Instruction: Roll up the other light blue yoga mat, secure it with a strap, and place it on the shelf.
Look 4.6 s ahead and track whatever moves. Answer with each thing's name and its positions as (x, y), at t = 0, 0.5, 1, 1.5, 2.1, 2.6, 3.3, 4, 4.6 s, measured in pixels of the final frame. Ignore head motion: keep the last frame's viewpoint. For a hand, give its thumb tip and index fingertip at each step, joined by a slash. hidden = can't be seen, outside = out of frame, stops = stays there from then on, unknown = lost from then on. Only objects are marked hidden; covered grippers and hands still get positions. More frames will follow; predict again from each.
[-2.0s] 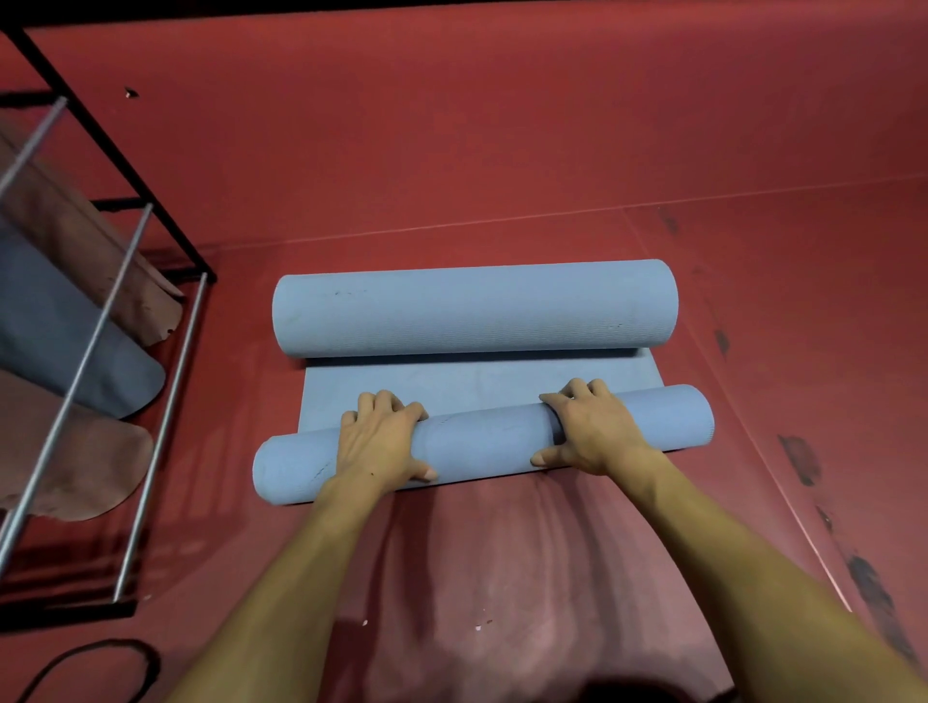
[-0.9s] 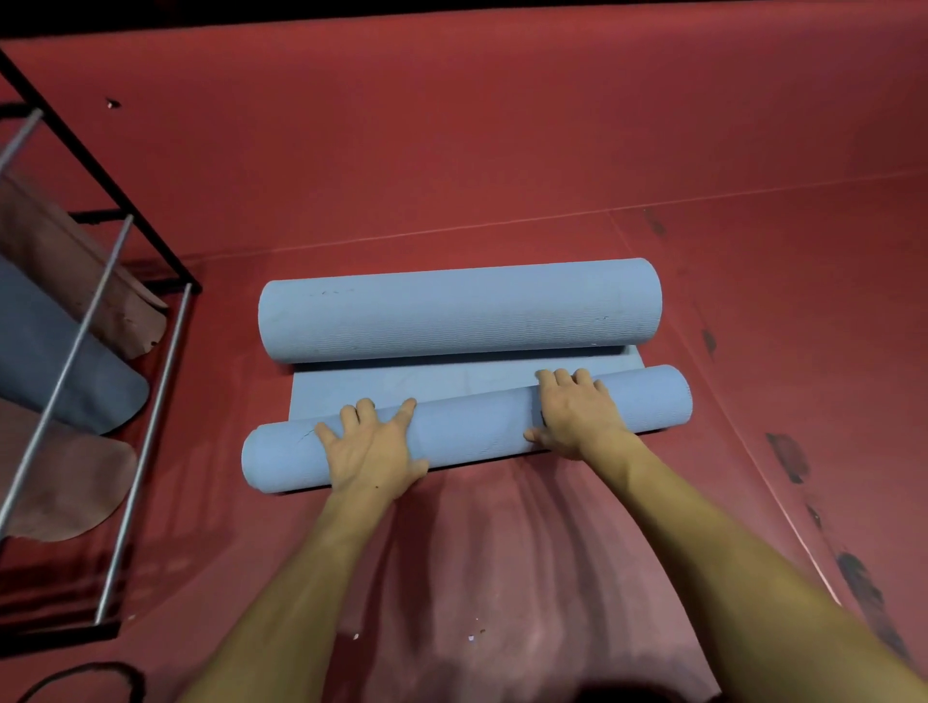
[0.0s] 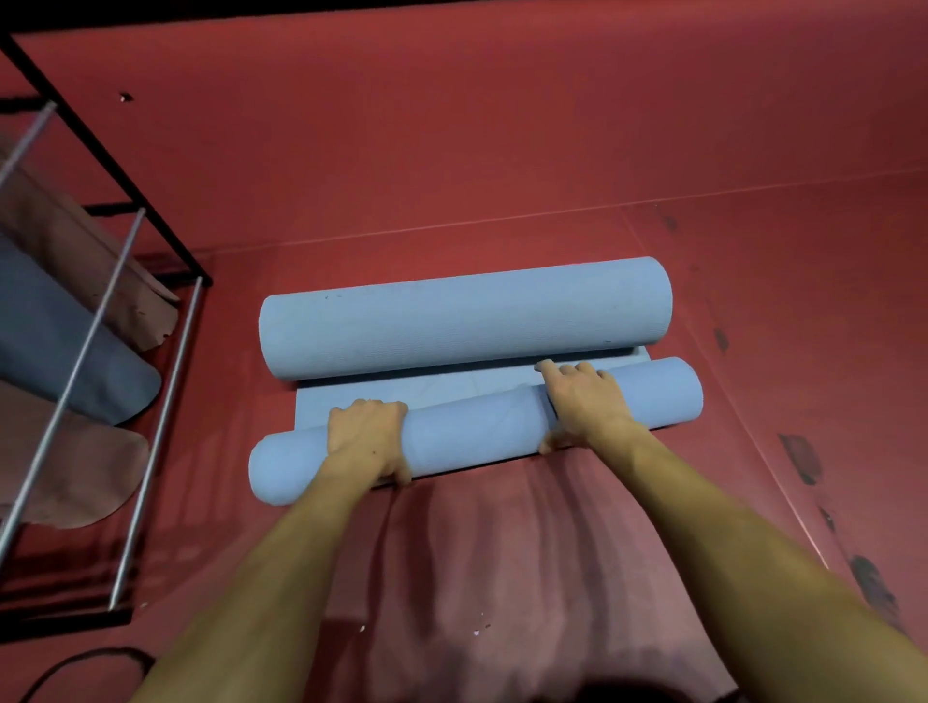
light blue yoga mat: (473, 394) (477, 405) (475, 400) (474, 414) (473, 403) (473, 398) (472, 411) (474, 413) (473, 400)
left hand: (403, 481)/(395, 431) (416, 529)/(409, 474) (406, 498)/(415, 430) (408, 475)/(418, 429) (439, 468)/(420, 418) (441, 484)/(414, 414) (433, 504)/(431, 415) (462, 478)/(438, 407) (448, 473)/(423, 389)
right hand: (540, 454)/(543, 375) (548, 487)/(530, 375) (543, 457)/(536, 404) (519, 483)/(531, 403) (513, 461)/(535, 385) (525, 466)/(531, 387) (527, 483)/(535, 396) (523, 450)/(541, 394) (519, 474)/(539, 386)

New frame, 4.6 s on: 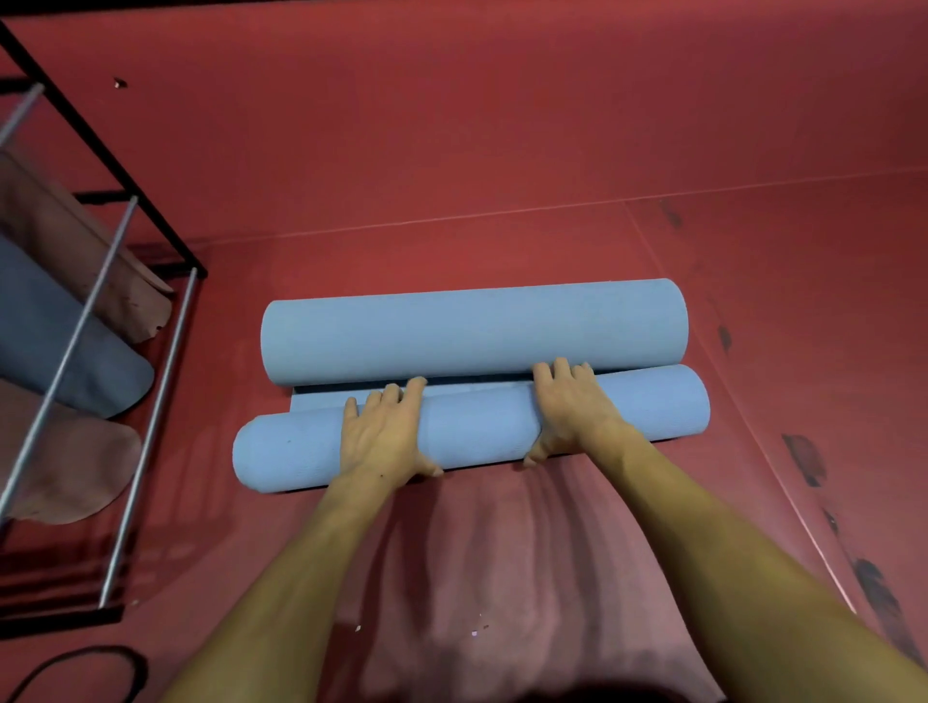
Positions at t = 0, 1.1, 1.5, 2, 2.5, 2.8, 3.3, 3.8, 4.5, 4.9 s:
left hand: (447, 471)/(422, 386) (439, 506)/(429, 416) (439, 487)/(421, 400) (449, 455)/(419, 391) (450, 453)/(423, 385) (442, 448)/(406, 380) (439, 462)/(414, 414) (435, 458)/(424, 386) (445, 464)/(421, 386) (444, 463)/(425, 417)
right hand: (519, 473)/(541, 384) (528, 482)/(530, 388) (526, 463)/(534, 391) (521, 427)/(533, 374) (519, 450)/(525, 361) (520, 430)/(530, 358) (533, 448)/(527, 377) (528, 435)/(523, 364) (514, 430)/(520, 362) (519, 454)/(510, 384)

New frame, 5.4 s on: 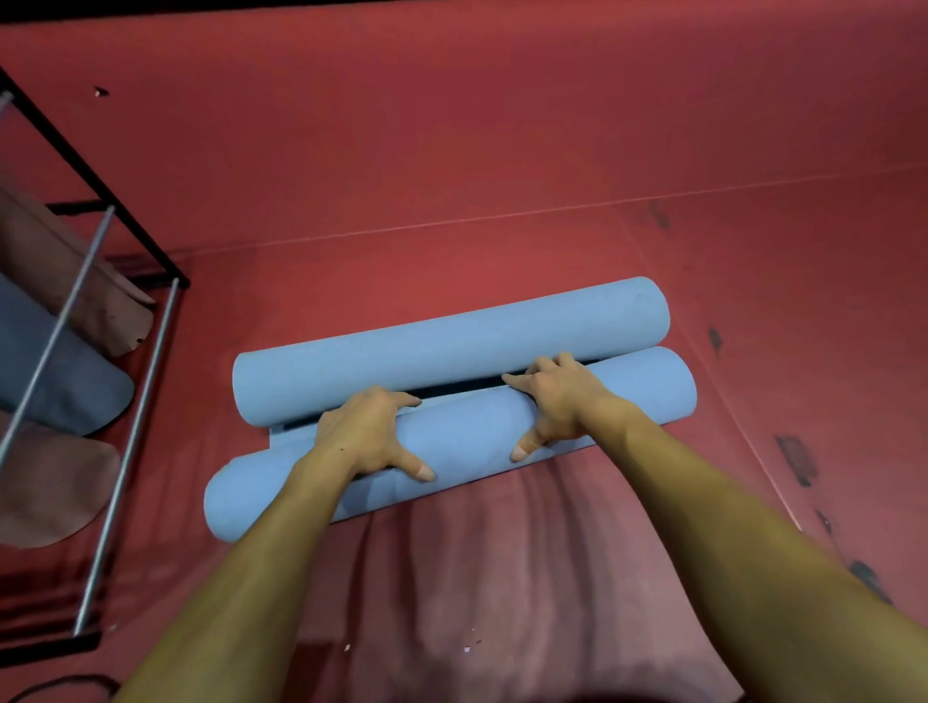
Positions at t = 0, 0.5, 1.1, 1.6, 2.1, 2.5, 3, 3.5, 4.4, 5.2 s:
light blue yoga mat: (452, 412) (457, 411) (456, 402) (456, 393) (454, 388) (451, 395) (452, 397) (447, 398) (447, 407) (448, 391)
left hand: (439, 478)/(418, 395) (429, 453)/(434, 394) (436, 441)/(419, 387) (430, 411)/(409, 376) (426, 453)/(409, 369) (423, 456)/(410, 393) (409, 438)/(416, 372) (427, 461)/(422, 377) (415, 433)/(405, 375) (409, 447)/(403, 359)
right hand: (511, 460)/(505, 376) (510, 447)/(528, 408) (495, 416)/(513, 373) (504, 435)/(518, 364) (499, 414)/(518, 350) (514, 441)/(526, 363) (508, 432)/(521, 361) (510, 448)/(517, 361) (498, 407)/(512, 357) (500, 435)/(515, 357)

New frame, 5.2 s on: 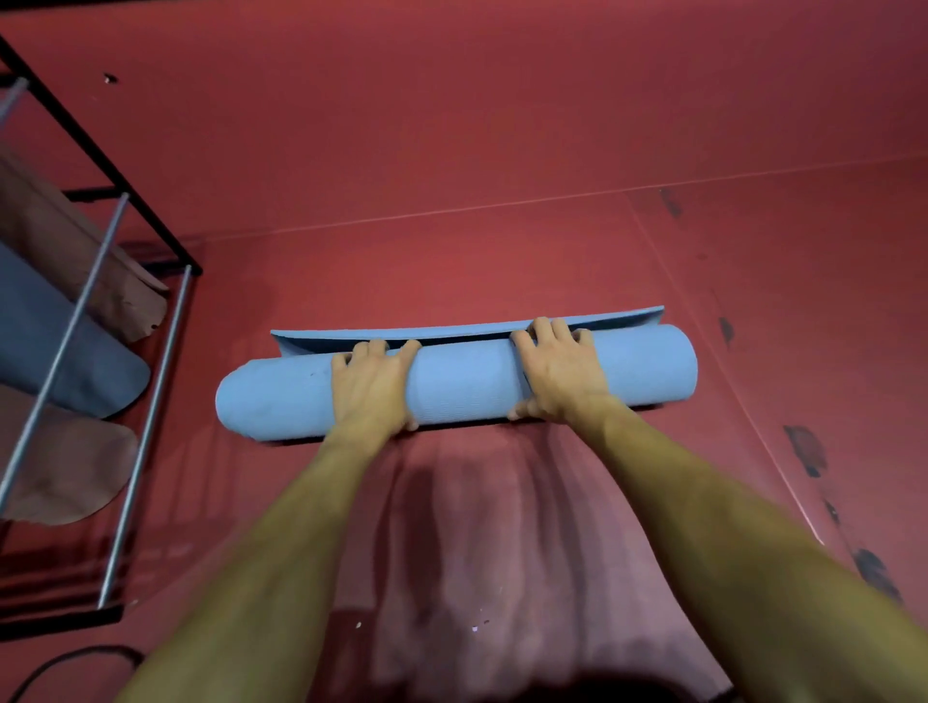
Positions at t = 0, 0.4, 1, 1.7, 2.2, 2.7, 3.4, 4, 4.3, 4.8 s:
light blue yoga mat: (458, 378) (462, 416) (457, 383) (429, 292) hidden (307, 446) outside (27, 390) (72, 413) (39, 465)
left hand: (420, 432)/(414, 346) (424, 453)/(413, 380) (391, 374)/(362, 352) (235, 174)/(130, 177) unknown
right hand: (509, 422)/(525, 345) (512, 431)/(521, 362) (464, 432)/(458, 339) (460, 359)/(494, 262) unknown

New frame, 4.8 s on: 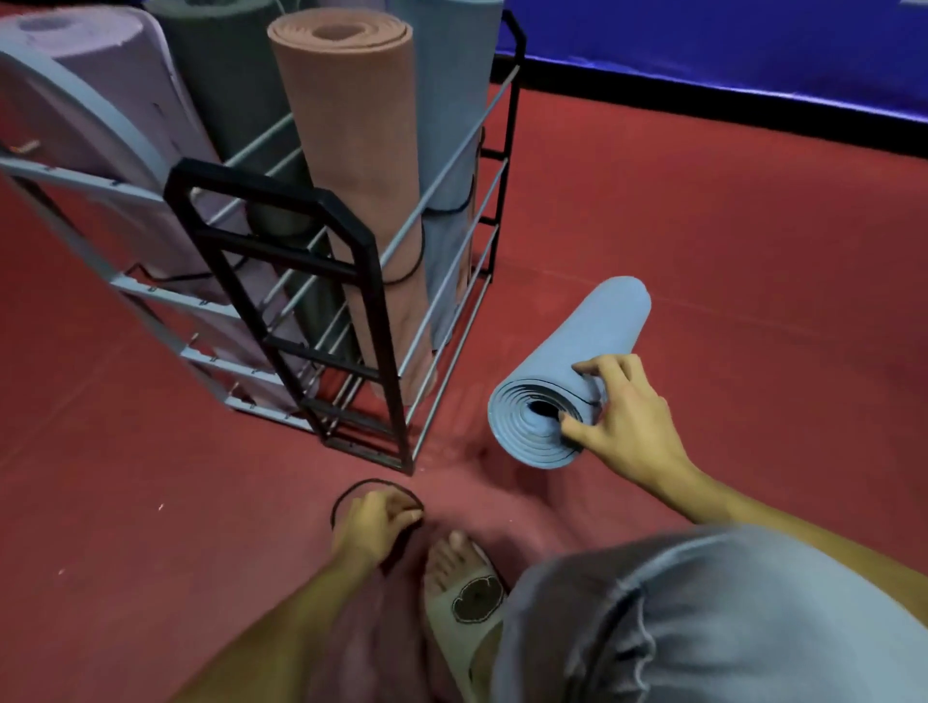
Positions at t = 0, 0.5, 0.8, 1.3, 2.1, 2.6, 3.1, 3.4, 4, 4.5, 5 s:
light blue yoga mat: (571, 371) (579, 365) (667, 364) outside outside (901, 371) (811, 351) (772, 338) (719, 309) (703, 309) outside
black elastic loop strap: (376, 500) (386, 503) (558, 419) outside hidden outside outside outside (893, 322) hidden hidden
left hand: (426, 517)/(414, 512) (408, 525)/(402, 530) (532, 389)/(527, 390) outside outside outside/(925, 220) (793, 298)/(751, 296) (751, 335)/(697, 331) (701, 350)/(656, 300) (707, 356)/(653, 297) outside
right hand: (564, 423)/(578, 376) (586, 417)/(598, 368) (691, 385)/(686, 328) outside outside outside outside/(893, 289) (871, 365)/(845, 317) (739, 365)/(734, 329) (700, 390)/(733, 335) (753, 339)/(923, 250)

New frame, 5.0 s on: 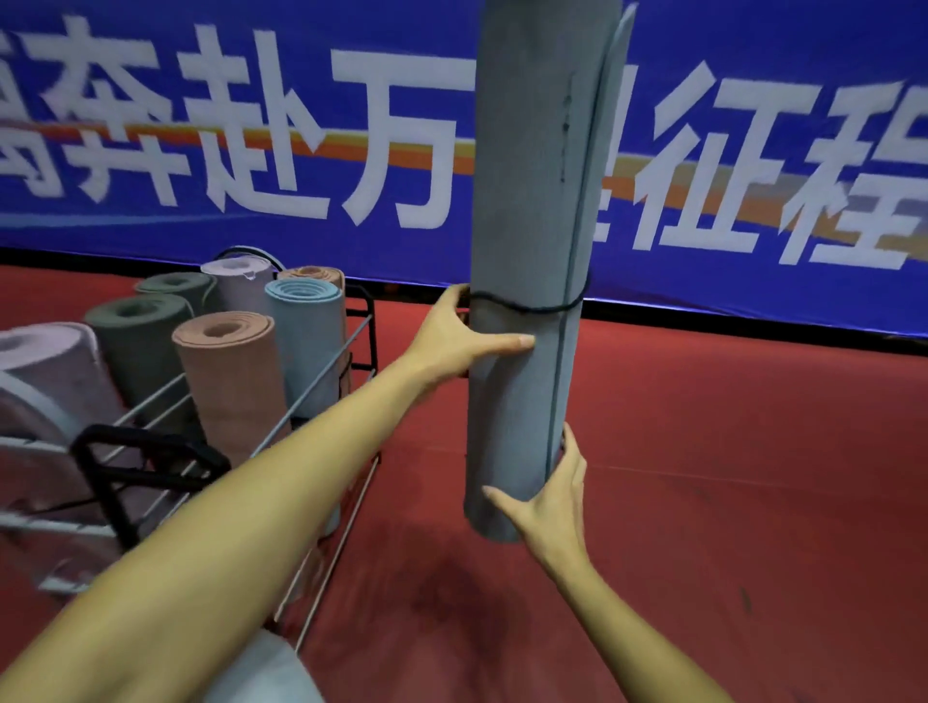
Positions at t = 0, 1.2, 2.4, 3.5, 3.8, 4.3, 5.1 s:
light blue yoga mat: (531, 275) (139, 141) (138, 159) (146, 310) (168, 337) (182, 409) (173, 464)
left hand: (529, 341)/(485, 287) (167, 283)/(106, 209) (173, 298)/(109, 237) (154, 416)/(129, 354) (163, 421)/(141, 352) (169, 384)/(138, 321) (180, 410)/(170, 356)
right hand: (482, 492)/(562, 425) (142, 366)/(231, 264) (198, 375)/(229, 314) (173, 403)/(202, 328) (185, 402)/(197, 331) (184, 374)/(219, 321) (170, 405)/(221, 327)

